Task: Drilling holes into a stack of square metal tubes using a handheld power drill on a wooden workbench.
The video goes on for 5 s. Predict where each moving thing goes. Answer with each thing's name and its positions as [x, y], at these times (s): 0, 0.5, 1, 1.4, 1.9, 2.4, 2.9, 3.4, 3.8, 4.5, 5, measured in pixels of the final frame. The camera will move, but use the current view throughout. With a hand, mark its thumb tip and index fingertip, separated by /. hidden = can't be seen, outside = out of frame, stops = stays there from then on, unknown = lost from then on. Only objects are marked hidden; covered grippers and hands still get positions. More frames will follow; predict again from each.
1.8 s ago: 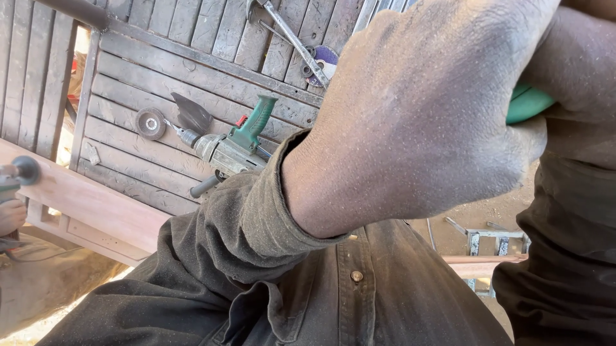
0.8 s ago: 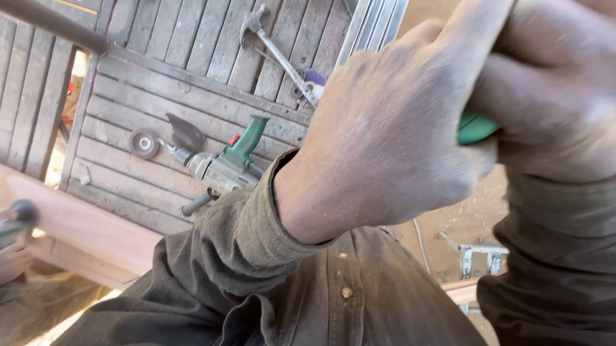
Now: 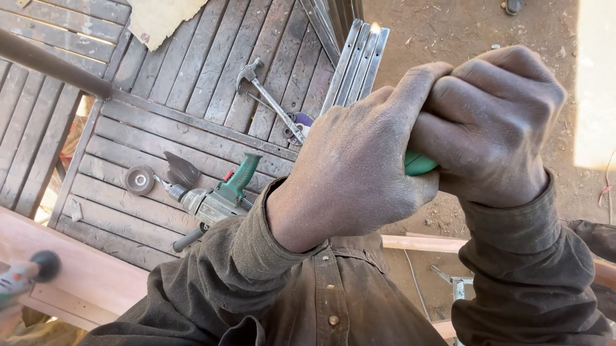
green handheld power drill: [419, 163] [415, 161] [414, 155] [417, 159] [417, 156] [416, 154] [416, 155] [412, 150] [394, 163] [393, 160] [390, 158]
left hand: [426, 171]/[451, 75] [430, 165]/[445, 70] [429, 165]/[440, 71] [433, 163]/[438, 68] [434, 168]/[439, 66] [427, 163]/[437, 65] [428, 164]/[440, 67] [436, 172]/[438, 86] [403, 197]/[416, 98] [390, 188]/[410, 102] [383, 184]/[399, 98]
right hand: [431, 81]/[434, 144] [422, 82]/[430, 139] [422, 80]/[427, 137] [424, 74]/[425, 135] [428, 72]/[427, 132] [427, 76]/[427, 133] [427, 75]/[430, 136] [419, 75]/[427, 128] [386, 104]/[421, 129] [385, 109]/[415, 127] [384, 104]/[405, 118]

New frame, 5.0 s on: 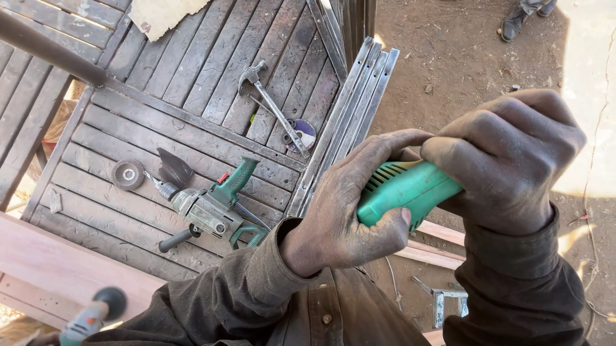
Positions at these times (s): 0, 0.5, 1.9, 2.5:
green handheld power drill: [408, 192] [408, 191] [400, 203] [399, 191]
left hand: [401, 218]/[422, 134] [403, 215]/[421, 134] [403, 266]/[411, 143] [404, 244]/[412, 148]
right hand: [407, 139]/[424, 152] [402, 149]/[424, 151] [402, 139]/[426, 154] [400, 146]/[411, 126]

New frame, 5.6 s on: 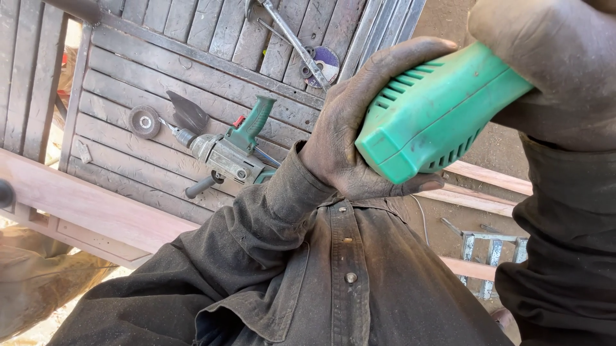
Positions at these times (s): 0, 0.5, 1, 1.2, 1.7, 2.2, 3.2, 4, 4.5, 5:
green handheld power drill: [438, 111] [439, 122] [444, 129] [445, 129] [439, 122] [433, 118] [439, 114] [436, 109] [444, 102] [445, 102]
left hand: [436, 185]/[435, 51] [437, 195]/[440, 57] [441, 202]/[449, 67] [443, 200]/[446, 67] [444, 192]/[435, 61] [438, 190]/[424, 56] [445, 184]/[433, 51] [432, 189]/[436, 50] [427, 182]/[456, 42] [440, 179]/[450, 39]

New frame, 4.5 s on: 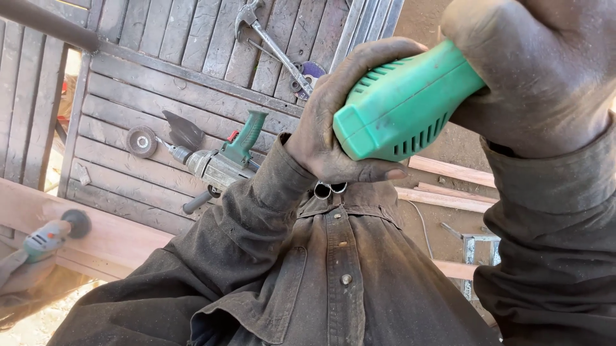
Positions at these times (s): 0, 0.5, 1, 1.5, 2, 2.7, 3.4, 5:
green handheld power drill: [406, 104] [408, 104] [402, 111] [394, 110] [394, 110] [392, 110] [385, 110] [352, 129]
left hand: [398, 177]/[409, 50] [408, 174]/[405, 48] [409, 182]/[391, 56] [406, 176]/[385, 58] [412, 173]/[386, 56] [412, 172]/[381, 55] [411, 171]/[369, 56] [383, 167]/[318, 76]
right hand: [452, 9]/[466, 44] [416, 11]/[449, 30] [392, 19]/[435, 37] [386, 4]/[423, 29] [393, 40]/[417, 21] [382, 23]/[401, 26] [372, 13]/[377, 30] [317, 25]/[358, 40]

